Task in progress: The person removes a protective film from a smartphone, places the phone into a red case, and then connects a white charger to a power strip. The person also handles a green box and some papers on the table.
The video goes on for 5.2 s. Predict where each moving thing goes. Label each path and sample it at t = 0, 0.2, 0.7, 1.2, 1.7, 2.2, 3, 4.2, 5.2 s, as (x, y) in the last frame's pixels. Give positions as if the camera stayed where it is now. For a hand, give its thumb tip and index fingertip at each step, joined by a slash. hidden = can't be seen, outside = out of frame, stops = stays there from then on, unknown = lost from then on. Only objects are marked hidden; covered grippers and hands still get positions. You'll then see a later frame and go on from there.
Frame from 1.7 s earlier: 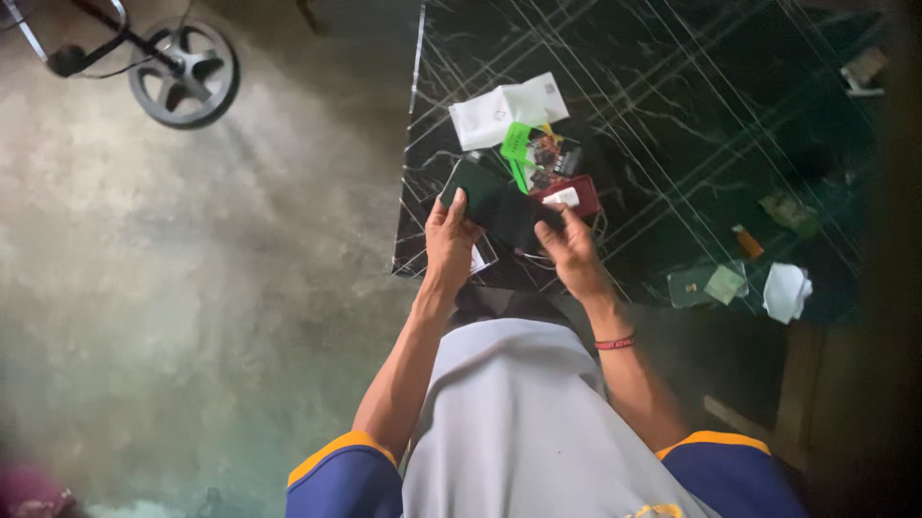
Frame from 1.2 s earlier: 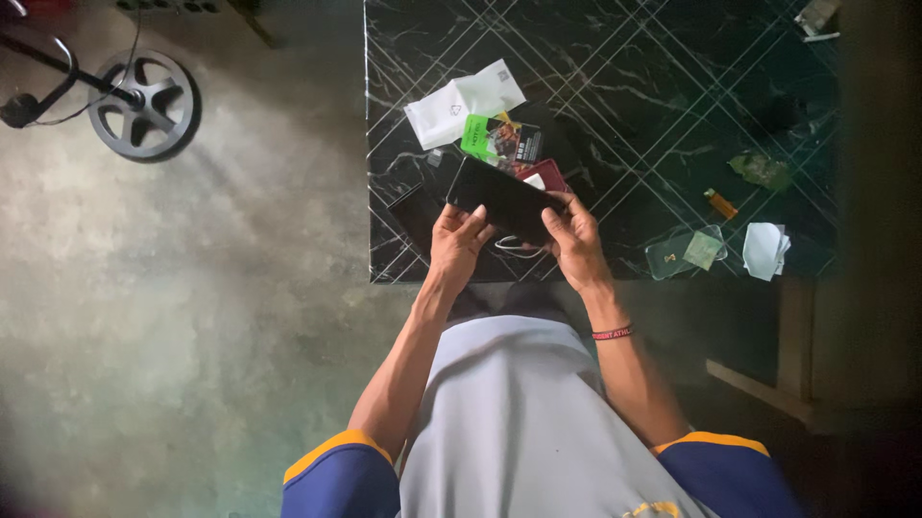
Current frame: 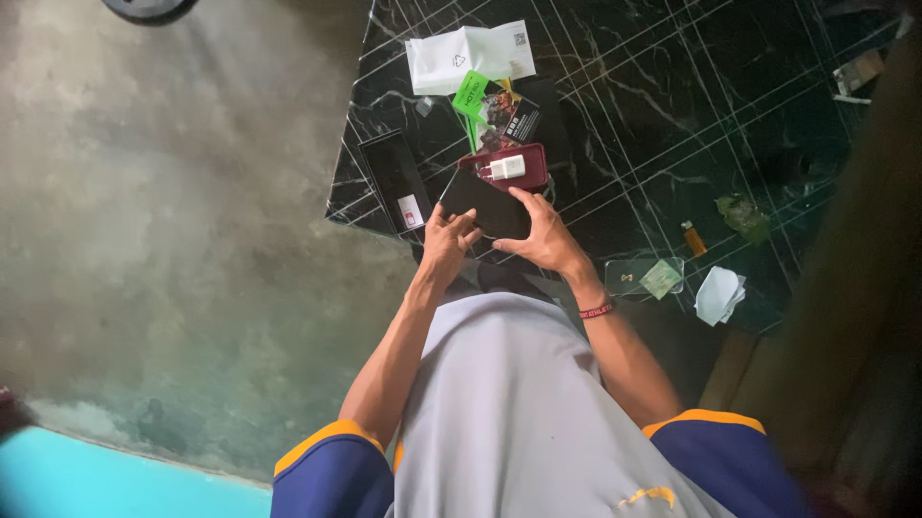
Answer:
blue smartphone: (486, 204) (491, 207) (511, 207) (494, 209) (489, 245) (486, 240) (478, 227) (478, 227) hidden
white charger plug: (507, 168) (507, 168) (507, 168) (507, 168) (507, 168) (507, 168) (507, 168) (476, 167) (539, 173)
left hand: (471, 213)/(463, 198) (478, 214)/(468, 200) (454, 228)/(455, 218) (475, 250)/(452, 224) (451, 257)/(449, 225) (450, 255)/(449, 224) (457, 215)/(445, 190) (443, 191)/(432, 185) (515, 194)/(510, 164)
right hand: (495, 247)/(512, 187) (505, 248)/(518, 192) (515, 248)/(536, 209) (497, 247)/(509, 210) (504, 275)/(504, 227) (507, 263)/(506, 217) (493, 199)/(499, 172) (491, 188)/(494, 159) (539, 188)/(551, 167)

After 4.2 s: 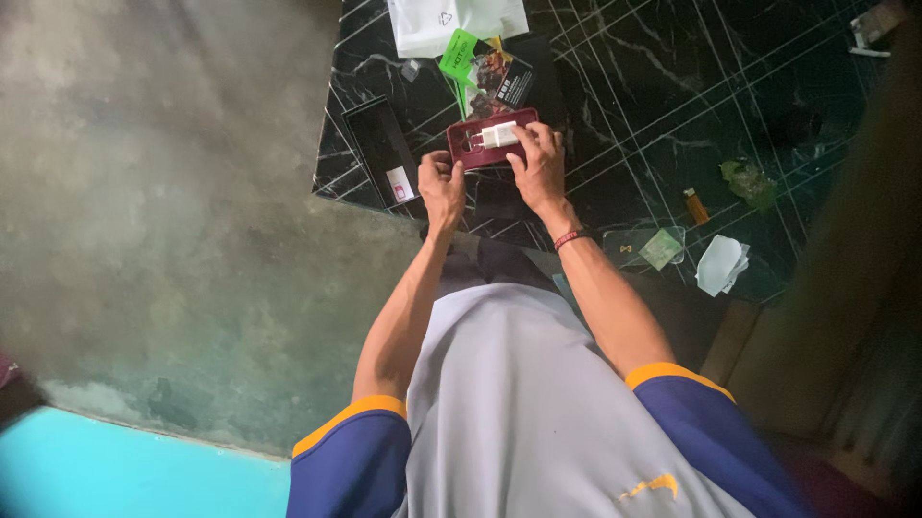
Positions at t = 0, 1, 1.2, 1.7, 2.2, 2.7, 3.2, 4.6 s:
blue smartphone: (496, 196) hidden hidden hidden hidden hidden hidden (531, 166)
red phone case: (493, 138) (506, 137) (519, 135) (519, 135) (518, 140) (509, 142) (469, 171) (455, 175)
white charger plug: (498, 135) (563, 140) (605, 151) (633, 162) (623, 180) stops
left hand: (458, 162)/(446, 155) (535, 163)/(530, 131) (576, 175)/(572, 145) (595, 196)/(594, 170) (510, 162)/(506, 150) (479, 153)/(464, 126) (454, 145)/(483, 137) (429, 149)/(461, 140)
right hand: (510, 157)/(514, 125) (561, 156)/(575, 132) (590, 166)/(613, 150) (612, 168)/(642, 157) (574, 140)/(589, 128) (551, 138)/(560, 122) (492, 229)/(495, 179) (529, 161)/(532, 146)

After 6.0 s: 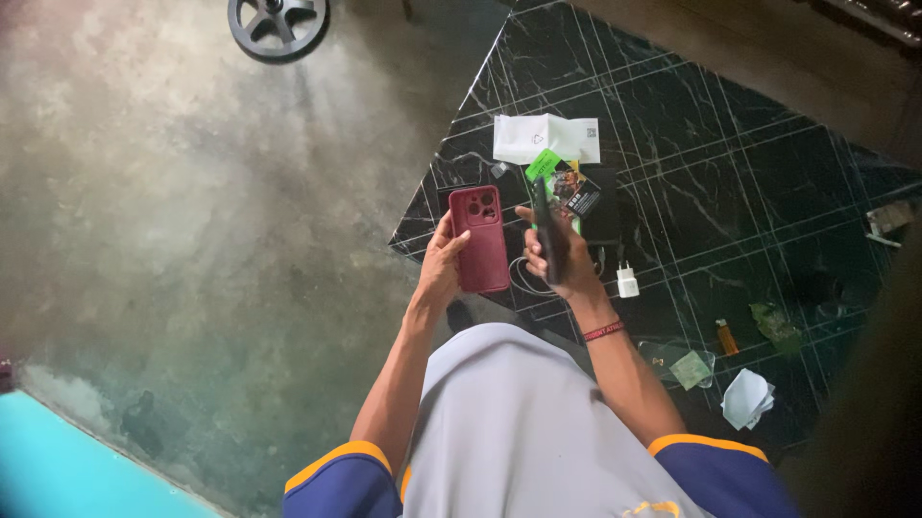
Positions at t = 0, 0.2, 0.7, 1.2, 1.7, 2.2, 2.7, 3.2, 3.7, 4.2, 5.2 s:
blue smartphone: (547, 230) (551, 229) (550, 226) (500, 218) (489, 220) (492, 221) (491, 225) (503, 245) (505, 247) (489, 229) (510, 214)
red phone case: (480, 239) (483, 240) (478, 235) (474, 230) (485, 220) (489, 221) (490, 225) (502, 243) (505, 247) (489, 229) (510, 214)
left hand: (469, 234)/(465, 204) (469, 230)/(470, 204) (447, 216)/(478, 214) (457, 215)/(469, 196) (464, 215)/(475, 193) (465, 216)/(480, 197) (469, 220)/(481, 204) (476, 223)/(493, 210) (486, 226)/(500, 215) (464, 212)/(479, 202) (496, 254)/(497, 202)
right hand: (559, 213)/(518, 213) (575, 208)/(511, 215) (582, 205)/(517, 208) (485, 246)/(522, 190) (471, 249)/(516, 185) (471, 247)/(520, 189) (480, 256)/(519, 195) (524, 194)/(516, 211) (526, 198)/(518, 211) (515, 257)/(509, 220) (522, 257)/(515, 235)

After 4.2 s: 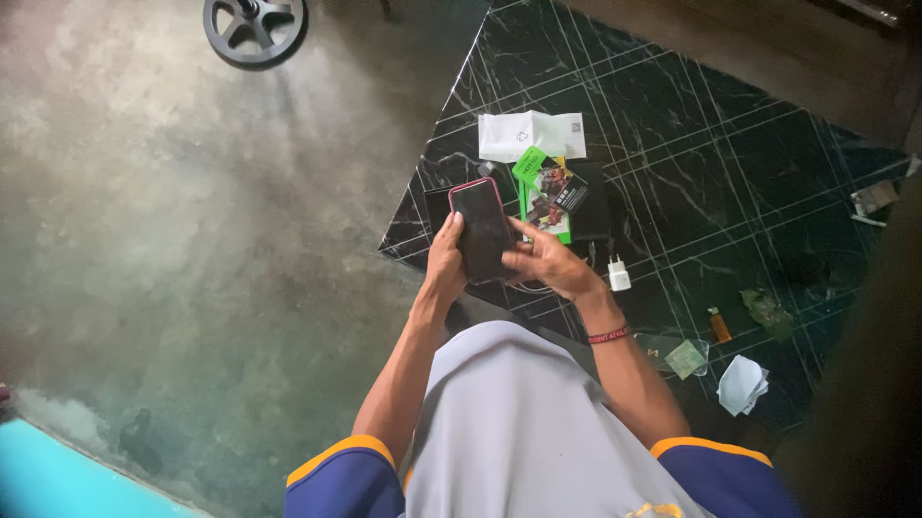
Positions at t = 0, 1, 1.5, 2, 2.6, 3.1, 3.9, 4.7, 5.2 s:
blue smartphone: (481, 232) (502, 216) (504, 215) (496, 215) (495, 223) (502, 239) (482, 219) (486, 216) (489, 213)
red phone case: (481, 232) (502, 216) (504, 215) (496, 215) (495, 223) (502, 239) (482, 219) (502, 224) (489, 213)
left hand: (456, 215)/(471, 204) (490, 256)/(488, 204) (495, 260)/(490, 206) (498, 234)/(488, 203) (469, 225)/(503, 218) (481, 234)/(510, 231) (494, 228)/(480, 203) (486, 220)/(516, 211) (438, 205)/(474, 186)
right hand: (509, 259)/(501, 221) (516, 258)/(508, 236) (519, 257)/(511, 236) (509, 261)/(505, 231) (477, 302)/(488, 236) (492, 244)/(512, 183) (495, 253)/(498, 211) (496, 219)/(517, 172) (474, 297)/(463, 263)

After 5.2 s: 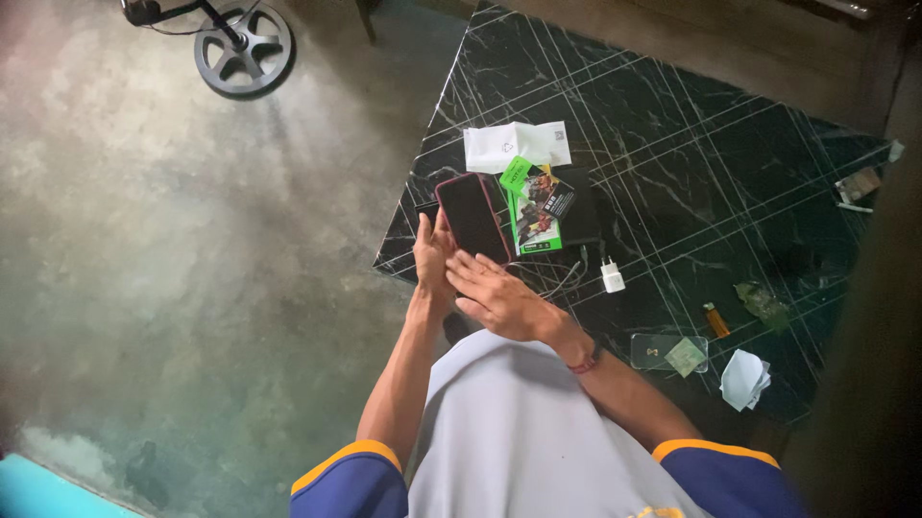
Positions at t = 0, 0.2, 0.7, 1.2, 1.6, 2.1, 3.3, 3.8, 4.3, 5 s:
blue smartphone: (473, 220) (472, 223) (490, 253) (492, 243) (501, 253) (542, 289) (560, 283) (534, 281) stops
red phone case: (473, 220) (472, 223) (490, 253) (492, 243) (501, 253) (542, 289) (560, 283) (534, 281) stops
white translucent sleeve: (509, 147) (509, 147) (509, 147) (509, 147) (509, 147) (509, 147) (509, 147) (509, 147) (509, 147) (529, 176)
left hand: (423, 215)/(458, 195) (425, 215)/(462, 197) (442, 227)/(486, 215) (449, 222)/(482, 210) (452, 231)/(476, 233) (493, 288)/(500, 287) (505, 301)/(498, 285) (510, 250)/(504, 241) (492, 195)/(485, 180) (501, 178)/(497, 175)
right hand: (462, 303)/(450, 270) (461, 289)/(455, 247) (532, 190)/(539, 162) (525, 235)/(510, 224) (517, 280)/(519, 260) (562, 292)/(574, 277) (574, 274)/(583, 259) (569, 231)/(569, 224) (562, 184)/(571, 173) (550, 172)/(554, 170)

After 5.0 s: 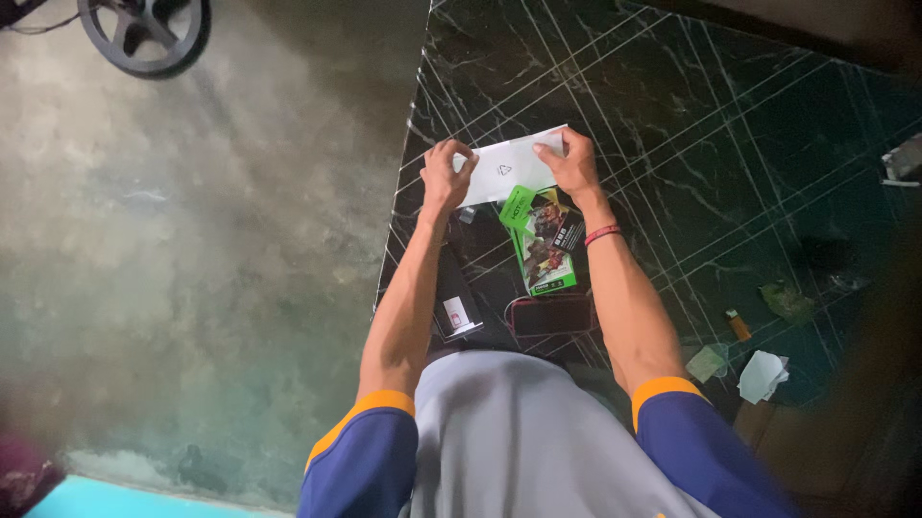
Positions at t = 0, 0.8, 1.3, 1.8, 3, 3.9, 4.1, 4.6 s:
white translucent sleeve: (507, 168) (482, 200) (473, 246) (464, 259) (503, 233) (490, 228) (489, 227) (429, 254)
clear film with green and black labels: (542, 220) (542, 220) (542, 220) (490, 213) (500, 221) (489, 214) (486, 216) (412, 240)
flat black box insert: (572, 195) (572, 195) (572, 195) hidden (547, 203) (567, 188) (561, 190) (506, 212)
left hand: (475, 158)/(468, 155) (425, 196)/(432, 193) (464, 260)/(457, 236) (456, 249)/(453, 241) (496, 238)/(475, 209) (480, 227)/(464, 219) (478, 227)/(471, 224) (426, 256)/(417, 249)
right hand: (534, 146)/(538, 142) (549, 161)/(521, 153) (482, 227)/(479, 226) (506, 208)/(530, 171) (535, 226)/(569, 199) (574, 198)/(575, 190) (570, 203)/(568, 193) (518, 221)/(512, 215)

